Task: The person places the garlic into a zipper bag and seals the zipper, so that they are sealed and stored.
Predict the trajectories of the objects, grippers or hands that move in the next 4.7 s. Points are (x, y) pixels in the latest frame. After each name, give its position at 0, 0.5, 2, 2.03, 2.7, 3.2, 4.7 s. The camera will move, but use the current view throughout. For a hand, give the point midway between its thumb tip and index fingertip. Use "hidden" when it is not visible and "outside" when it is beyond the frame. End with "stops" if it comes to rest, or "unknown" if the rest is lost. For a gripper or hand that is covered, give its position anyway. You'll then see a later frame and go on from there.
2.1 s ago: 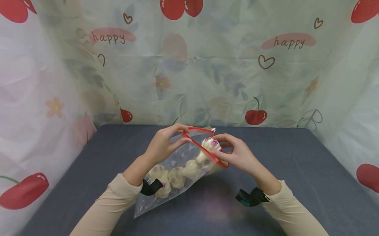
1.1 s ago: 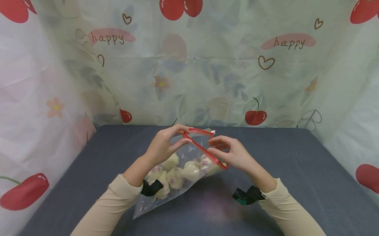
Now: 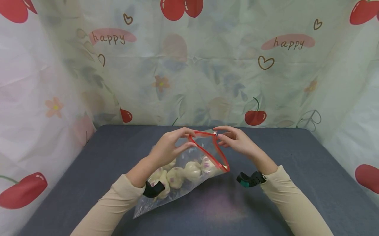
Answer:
clear zipper bag with red seal: (181, 170) (182, 170) (187, 161) (187, 161) (193, 159) (194, 158) (198, 158)
white garlic bulb with purple streaks: (168, 163) hidden (177, 153) (177, 153) (185, 148) (187, 143) (194, 141)
left hand: (195, 142) (199, 144) (219, 183) (218, 183) (206, 191) (195, 194) (187, 196)
right hand: (214, 133) (214, 135) (226, 134) (227, 134) (236, 138) (238, 147) (241, 157)

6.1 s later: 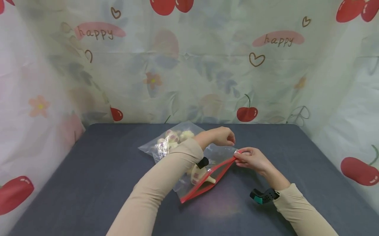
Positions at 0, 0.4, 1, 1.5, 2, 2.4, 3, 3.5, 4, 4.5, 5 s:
left hand: (232, 144) (234, 147) (233, 149) (234, 148) (233, 144) (232, 142) (231, 138) (231, 137) (230, 135) stops
right hand: (233, 153) (232, 152) (232, 152) (232, 153) (227, 157) (223, 161) (216, 170) (212, 174) (208, 177) (204, 183) (199, 188)

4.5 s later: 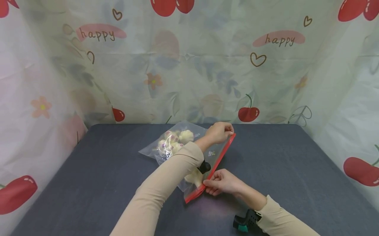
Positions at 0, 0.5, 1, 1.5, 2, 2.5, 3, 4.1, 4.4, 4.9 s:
white garlic bulb with purple streaks: (186, 137) (186, 137) (186, 137) (186, 137) (186, 137) (186, 137) (186, 138) (182, 142) stops
left hand: (232, 134) (232, 133) (231, 133) (231, 131) (232, 133) (228, 130) (182, 125) (159, 157) (159, 161) (161, 160)
right hand: (205, 183) (200, 189) (195, 195) (191, 203) (192, 204) (204, 186) (215, 175) (229, 160) stops

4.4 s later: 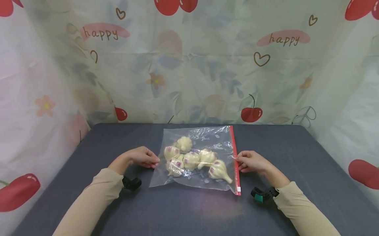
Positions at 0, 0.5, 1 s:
left hand: (160, 161) (162, 160) (164, 154)

